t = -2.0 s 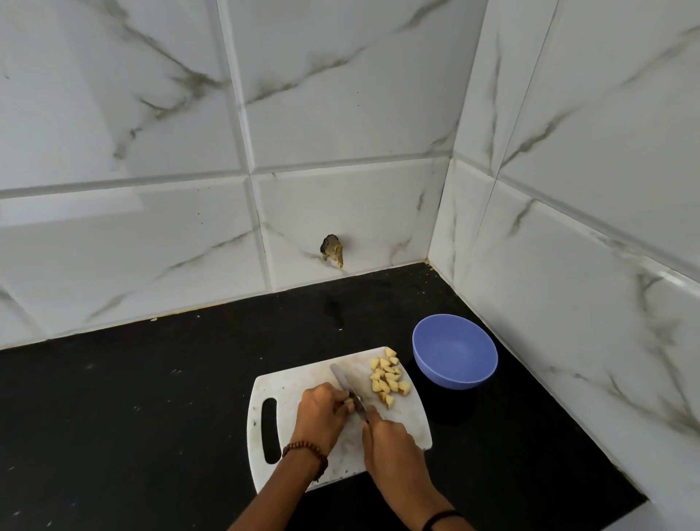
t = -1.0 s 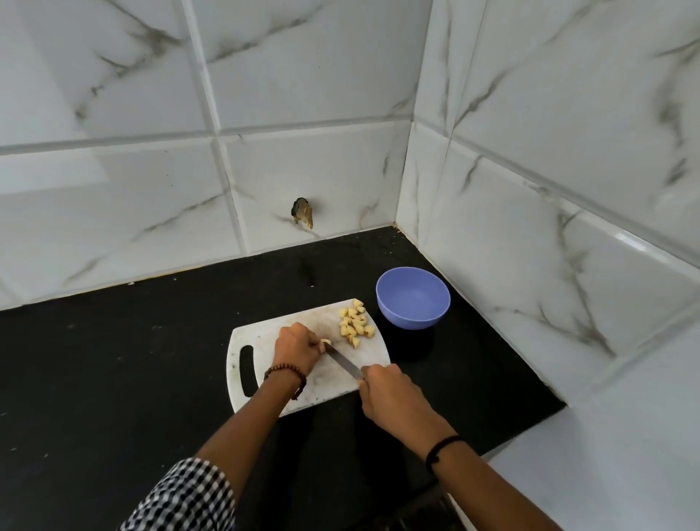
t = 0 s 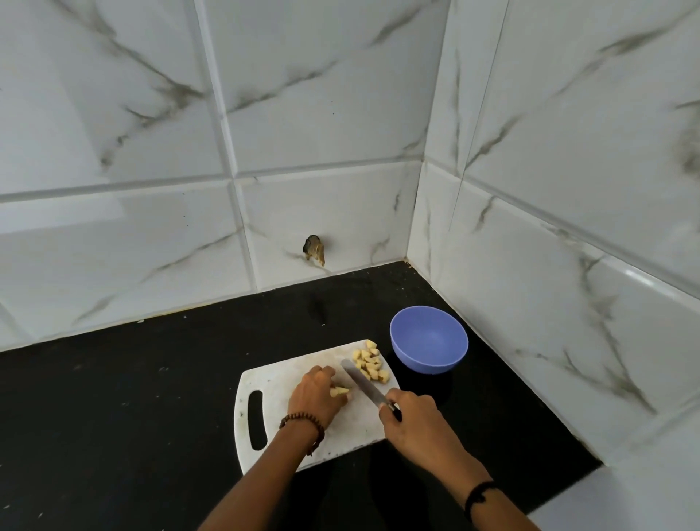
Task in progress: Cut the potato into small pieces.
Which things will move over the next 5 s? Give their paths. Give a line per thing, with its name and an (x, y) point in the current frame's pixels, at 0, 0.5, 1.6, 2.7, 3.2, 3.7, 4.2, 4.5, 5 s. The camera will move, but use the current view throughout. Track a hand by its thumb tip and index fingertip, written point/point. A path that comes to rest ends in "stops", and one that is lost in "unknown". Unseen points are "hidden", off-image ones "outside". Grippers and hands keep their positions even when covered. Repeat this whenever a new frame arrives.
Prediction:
black-handled kitchen knife: (372, 392) (359, 388) (361, 359) (305, 368) (327, 362) (336, 366) (338, 392) (338, 394) (341, 404)
small potato wedge: hidden hidden hidden (296, 395) (319, 388) (326, 397) stops
left hand: (348, 389)/(340, 373) (342, 379)/(340, 387) (348, 370)/(358, 365) (296, 400)/(298, 380) (320, 384)/(332, 370) (331, 400)/(329, 392) stops
right hand: (378, 402)/(378, 402) (363, 398)/(362, 397) (355, 382)/(360, 364) (302, 390)/(310, 378) (321, 387)/(330, 373) (331, 387)/(339, 378) (341, 403)/(336, 391) (343, 408)/(342, 380) (351, 440)/(346, 392)

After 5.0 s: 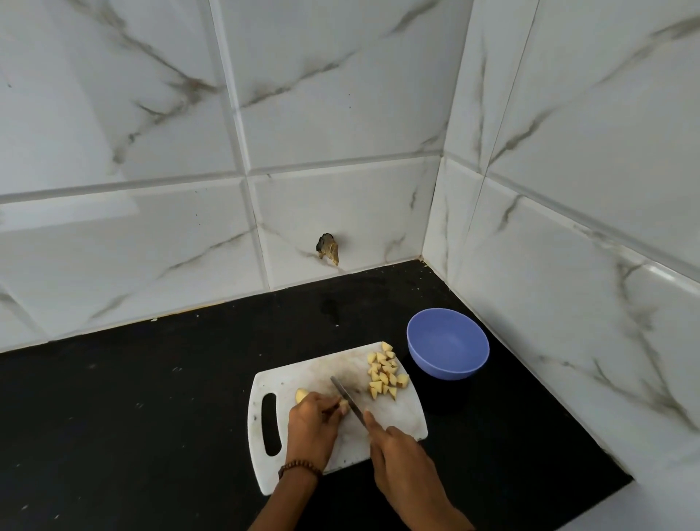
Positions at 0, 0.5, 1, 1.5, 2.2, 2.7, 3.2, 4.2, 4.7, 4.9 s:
black-handled kitchen knife: (358, 412) (379, 438) (363, 421) (357, 416) (356, 422) (372, 441) (385, 430) (349, 368) (336, 357) (316, 363)
left hand: (346, 406)/(344, 396) (347, 407)/(347, 401) (340, 404)/(342, 399) (337, 406)/(340, 403) (340, 402)/(343, 411) (342, 405)/(341, 409) (350, 404)/(343, 394) (352, 394)/(362, 379) (334, 385)/(345, 372) (312, 389)/(314, 373)
right hand: (369, 450)/(363, 399) (391, 450)/(383, 416) (369, 431)/(368, 401) (363, 427)/(362, 395) (368, 463)/(361, 406) (395, 468)/(378, 424) (388, 444)/(390, 446) (355, 395)/(356, 379) (335, 384)/(342, 372) (313, 391)/(320, 382)

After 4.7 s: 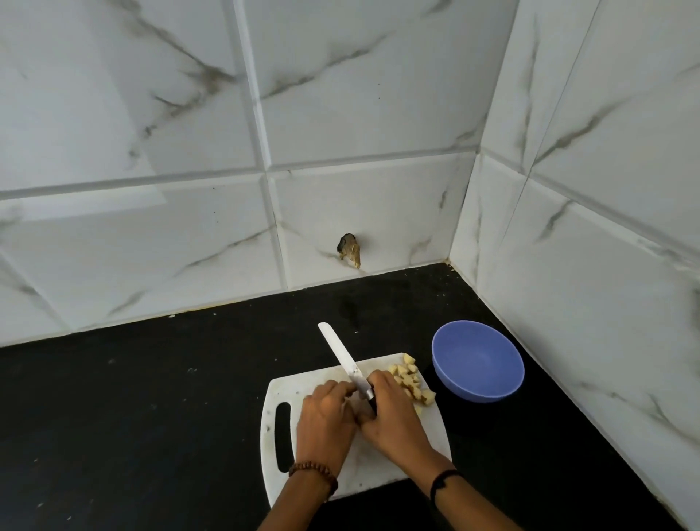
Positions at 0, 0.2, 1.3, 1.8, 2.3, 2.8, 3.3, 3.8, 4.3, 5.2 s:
black-handled kitchen knife: (352, 369) (331, 374) (365, 413) (369, 419) (364, 414) (363, 417) (379, 444) (391, 463) (363, 430) (356, 417)
larger potato chunk: (318, 409) (319, 409) (349, 412) stops
left hand: (349, 400)/(361, 386) (326, 403)/(329, 385) (355, 414)/(350, 402) (353, 408)/(353, 399) (355, 407)/(352, 402) (351, 408)/(353, 403) (355, 409)/(350, 399) (358, 413)/(348, 404) (345, 416)/(348, 410) (342, 417)/(349, 413)
right hand: (351, 398)/(358, 386) (327, 403)/(335, 395) (368, 431)/(367, 426) (370, 434)/(376, 405) (370, 444)/(368, 418) (374, 452)/(374, 432) (388, 491)/(385, 436) (410, 495)/(403, 451) (366, 444)/(368, 401) (366, 456)/(367, 401)

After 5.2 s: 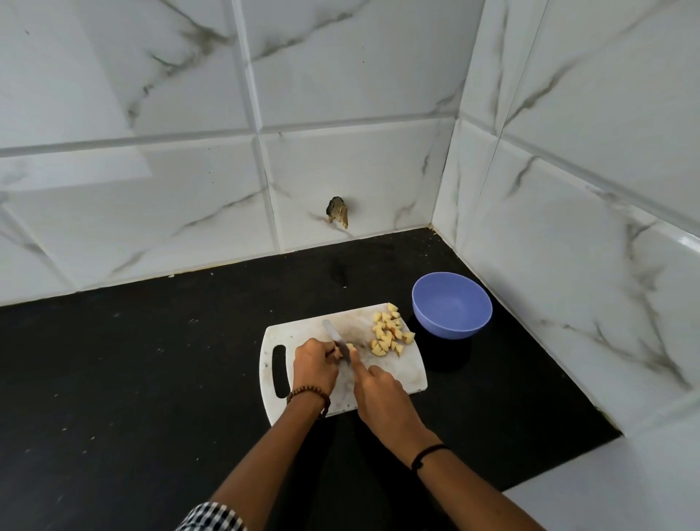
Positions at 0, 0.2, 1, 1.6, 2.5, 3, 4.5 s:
black-handled kitchen knife: (345, 350) (344, 351) (345, 355) (354, 357) (361, 352) (367, 350) (349, 348)
left hand: (333, 354)/(339, 351) (332, 353)/(339, 355) (332, 348)/(332, 356) (338, 350)/(342, 352) (351, 349)/(348, 342) (353, 360)/(349, 346) (339, 354)/(342, 348)
right hand: (354, 382)/(354, 337) (352, 382)/(355, 337) (351, 376)/(355, 338) (357, 374)/(360, 345) (368, 371)/(369, 342) (368, 364)/(367, 349) (354, 356)/(355, 336)

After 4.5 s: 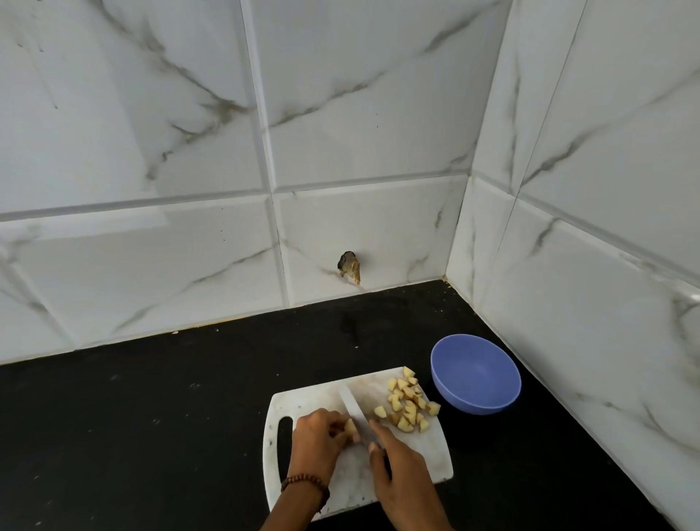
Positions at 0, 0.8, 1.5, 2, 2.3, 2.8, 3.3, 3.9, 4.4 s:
black-handled kitchen knife: (363, 425) (360, 420) (355, 422) (374, 454) (384, 459) (391, 457) (393, 461) (383, 424) (361, 411)
left hand: (352, 431)/(355, 424) (352, 427)/(356, 425) (347, 425)/(354, 426) (346, 433)/(353, 429) (345, 434)/(354, 422) (351, 435)/(357, 416) (354, 429)/(357, 418) (353, 429)/(350, 410) (350, 434)/(358, 419)
right hand: (370, 436)/(370, 410) (344, 479)/(365, 414) (350, 475)/(360, 412) (386, 480)/(376, 428) (405, 484)/(388, 436) (406, 477)/(398, 458) (409, 468)/(395, 451) (387, 454)/(395, 449) (350, 431)/(356, 422)

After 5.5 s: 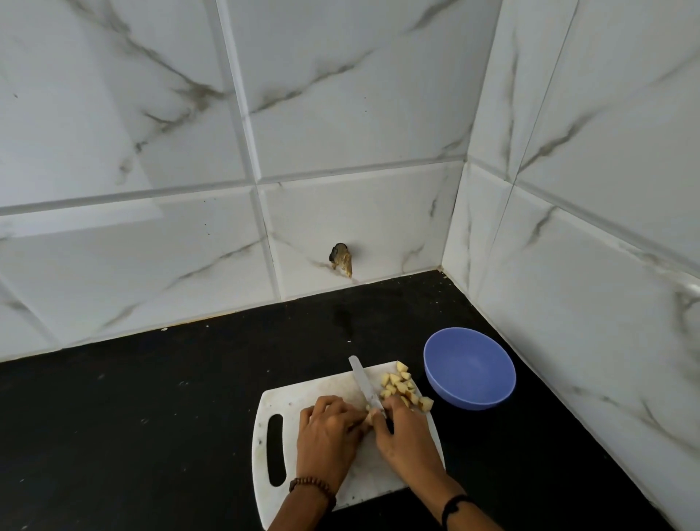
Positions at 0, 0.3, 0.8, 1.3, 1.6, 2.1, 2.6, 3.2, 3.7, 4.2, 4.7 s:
black-handled kitchen knife: (371, 394) (368, 406) (375, 408) (373, 411) (368, 414) (379, 428) (401, 451) (405, 443) (365, 398) (375, 382) (378, 389)
larger potato chunk: (370, 415) (369, 421) (370, 417) (371, 420) (370, 417) (368, 417) (371, 417) (371, 424) (348, 423) (374, 411) (376, 410)
left hand: (371, 415)/(369, 404) (371, 415)/(372, 408) (372, 415)/(372, 407) (374, 414)/(373, 406) (372, 414)/(372, 407) (369, 412)/(372, 402) (371, 414)/(369, 406) (364, 425)/(369, 411) (349, 435)/(349, 410) (369, 411)/(371, 400) (367, 412)/(369, 397)
right hand: (371, 406)/(374, 405) (373, 421)/(374, 396) (382, 426)/(383, 397) (373, 442)/(382, 400) (382, 447)/(376, 413) (391, 491)/(385, 423) (416, 488)/(409, 436) (404, 465)/(411, 468) (353, 428)/(366, 418) (369, 409)/(384, 376) (380, 417)/(384, 408)

